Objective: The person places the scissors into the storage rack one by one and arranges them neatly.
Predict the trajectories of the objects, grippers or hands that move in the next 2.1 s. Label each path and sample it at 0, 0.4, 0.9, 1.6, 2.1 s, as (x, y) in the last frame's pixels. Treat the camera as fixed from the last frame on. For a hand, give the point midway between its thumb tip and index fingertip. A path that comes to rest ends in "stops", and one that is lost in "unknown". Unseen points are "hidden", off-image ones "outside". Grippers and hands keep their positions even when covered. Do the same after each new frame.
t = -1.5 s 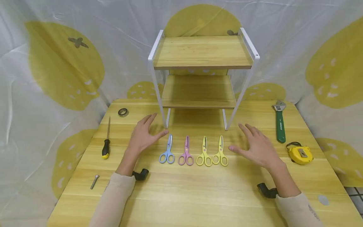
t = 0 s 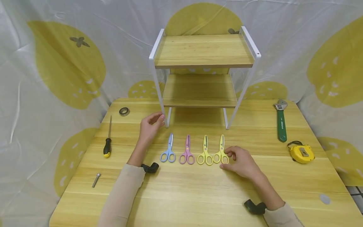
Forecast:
yellow scissors: (222, 152) (223, 151) (223, 149) (219, 113) (206, 65)
right hand: (219, 160) (222, 158) (222, 154) (222, 122) (206, 72)

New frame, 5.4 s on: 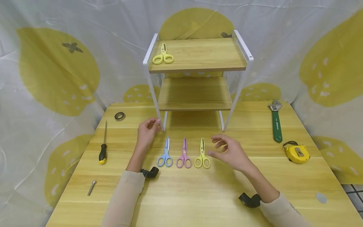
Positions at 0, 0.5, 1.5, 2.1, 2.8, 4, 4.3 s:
yellow scissors: (202, 155) (202, 155) (203, 154) (206, 153) (211, 131) (194, 47) (187, 50)
right hand: (205, 146) (203, 156) (202, 163) (206, 159) (214, 138) (192, 49) (186, 50)

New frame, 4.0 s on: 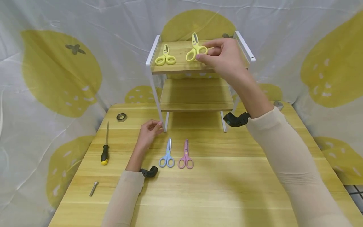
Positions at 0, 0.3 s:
yellow scissors: (196, 48) (190, 51)

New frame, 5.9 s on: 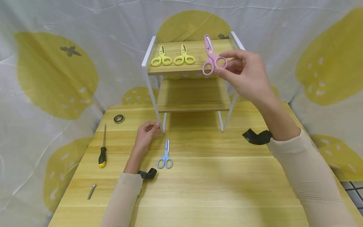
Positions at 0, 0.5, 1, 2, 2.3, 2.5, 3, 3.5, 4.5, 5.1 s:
pink scissors: (212, 57) (206, 50) (204, 54) stops
blue scissors: (166, 156) (166, 156) (166, 156) (166, 156) (166, 156) (166, 156) (166, 156) (166, 156) (167, 154) (175, 152)
right hand: (213, 64) (206, 52) (204, 56) (203, 96) (192, 121) (186, 134) (171, 156) (166, 160) (165, 162) (174, 158)

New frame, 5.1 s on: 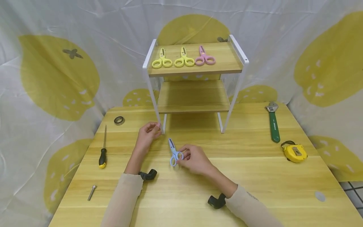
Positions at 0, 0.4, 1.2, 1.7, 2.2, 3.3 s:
blue scissors: (175, 153) (184, 145) (225, 77) (235, 52) (228, 50) (223, 56)
right hand: (174, 158) (184, 151) (228, 84) (237, 56) (229, 52) (227, 54)

